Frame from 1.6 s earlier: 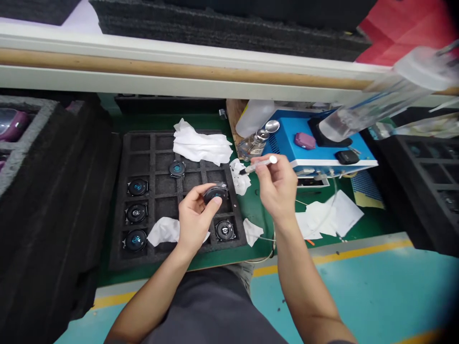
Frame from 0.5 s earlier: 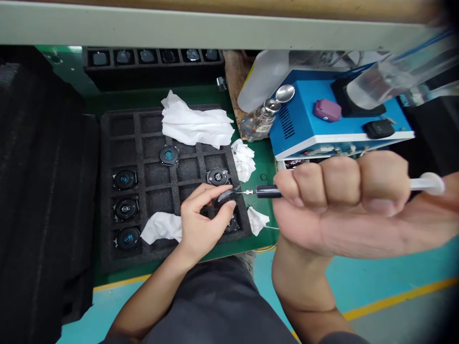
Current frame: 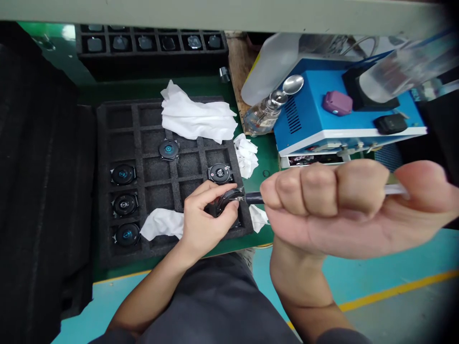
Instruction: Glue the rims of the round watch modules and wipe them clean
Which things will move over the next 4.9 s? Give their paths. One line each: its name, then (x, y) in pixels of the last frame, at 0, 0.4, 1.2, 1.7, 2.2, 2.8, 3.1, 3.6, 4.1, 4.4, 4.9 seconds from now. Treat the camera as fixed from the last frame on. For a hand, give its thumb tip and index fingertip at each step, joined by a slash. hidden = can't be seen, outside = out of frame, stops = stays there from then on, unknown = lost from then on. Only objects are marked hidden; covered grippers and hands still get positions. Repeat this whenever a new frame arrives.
glue syringe: (326, 194) (318, 194) (321, 189) (323, 188) (325, 187) (323, 184) (321, 184) (322, 184) (327, 185) (330, 184) (334, 186)
left hand: (236, 200)/(242, 187) (235, 200)/(243, 188) (237, 201)/(243, 190) (237, 201)/(241, 190) (237, 201)/(241, 191) (238, 202)/(241, 192) (238, 202)/(241, 192) (237, 202)/(241, 192) (237, 202)/(239, 192) (238, 202)/(239, 192) (237, 202)/(236, 194)
right hand: (424, 153)/(359, 213) (391, 146)/(349, 208) (397, 142)/(357, 200) (402, 139)/(362, 196) (424, 139)/(363, 195) (414, 139)/(362, 192) (423, 149)/(359, 192) (436, 153)/(359, 191) (440, 147)/(367, 191) (404, 140)/(367, 191) (442, 158)/(369, 194)

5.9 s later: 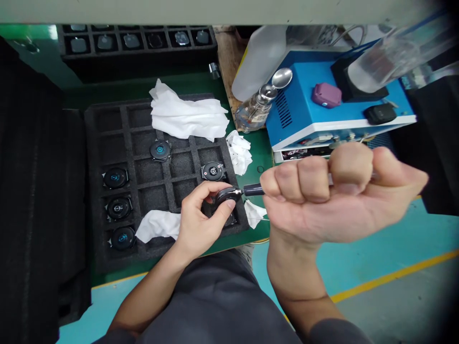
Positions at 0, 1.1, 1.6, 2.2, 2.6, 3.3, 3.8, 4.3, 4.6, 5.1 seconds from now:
glue syringe: (311, 183) (323, 183) (327, 184) (344, 185) (326, 185) (327, 185) (333, 187) (351, 192) (337, 202) (319, 199)
left hand: (232, 201)/(234, 192) (234, 201)/(228, 194) (235, 201)/(225, 193) (236, 199)/(228, 181) (239, 202)/(232, 191) (239, 202)/(229, 194) (240, 203)/(227, 195) (239, 201)/(226, 188) (236, 199)/(231, 189) (236, 201)/(229, 192)
right hand: (399, 139)/(343, 189) (434, 143)/(361, 188) (444, 145)/(365, 189) outside/(382, 194) (451, 147)/(364, 190) (452, 150)/(371, 193) outside/(379, 195) outside/(383, 204) outside/(373, 219) (441, 167)/(352, 212)

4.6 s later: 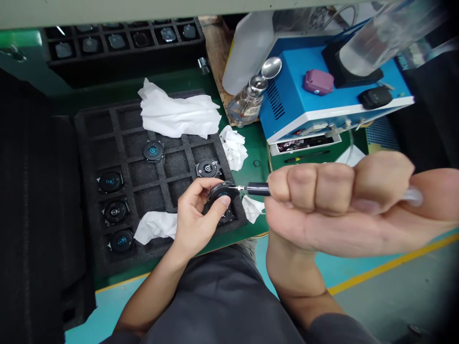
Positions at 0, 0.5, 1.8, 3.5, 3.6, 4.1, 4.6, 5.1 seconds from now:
round black watch module: (223, 191) (223, 193) (225, 193) (221, 191) (220, 189) (213, 184) (213, 181) (231, 174)
glue syringe: (327, 193) (311, 191) (316, 187) (377, 192) (381, 178) (261, 155) (252, 177) (252, 177)
clear hose with nozzle: (347, 159) (347, 159) (347, 159) (347, 159) (347, 159) (347, 159) (349, 210) (434, 247)
left hand: (230, 196)/(224, 186) (231, 198)/(223, 190) (233, 199)/(219, 193) (228, 194)/(212, 187) (226, 192)/(210, 185) (221, 185)/(213, 179) (219, 182)/(206, 174) (211, 177)/(222, 170)
right hand: (448, 147)/(364, 208) (425, 150)/(344, 202) (412, 147)/(353, 193) outside/(393, 208) outside/(421, 188) (268, 149)/(262, 144) (329, 195)/(327, 188) (327, 238)/(326, 240)

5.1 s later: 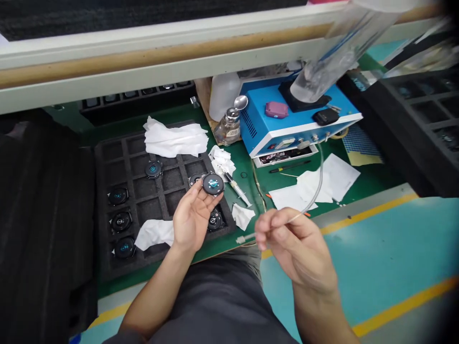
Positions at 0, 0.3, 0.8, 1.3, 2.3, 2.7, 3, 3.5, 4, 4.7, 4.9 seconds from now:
round black watch module: (213, 184) (214, 185) (220, 189) stops
clear hose with nozzle: (301, 213) (269, 178) (260, 171) stops
left hand: (198, 187)/(206, 181) (205, 192)/(209, 181) (228, 201)/(219, 182) (229, 203)/(220, 182) stops
right hand: (281, 228)/(279, 229) (256, 189)/(256, 187) (251, 183)/(248, 180) (250, 185)/(247, 183) stops

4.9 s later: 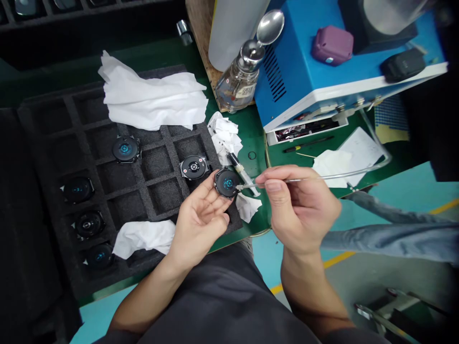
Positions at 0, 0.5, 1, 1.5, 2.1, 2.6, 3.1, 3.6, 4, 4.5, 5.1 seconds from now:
clear hose with nozzle: (333, 176) (339, 174) (343, 164) (344, 166) (342, 166) (345, 168) (343, 172) (344, 172) (345, 172) (345, 172) (344, 169)
left hand: (239, 211)/(226, 170) (236, 209)/(224, 169) (233, 202)/(216, 161) (232, 203)/(217, 164) (235, 203)/(218, 163) (236, 206)/(222, 166) (238, 211)/(226, 171) (238, 212)/(226, 170) (239, 212)/(226, 170) (239, 211)/(226, 169) (236, 210)/(224, 168)

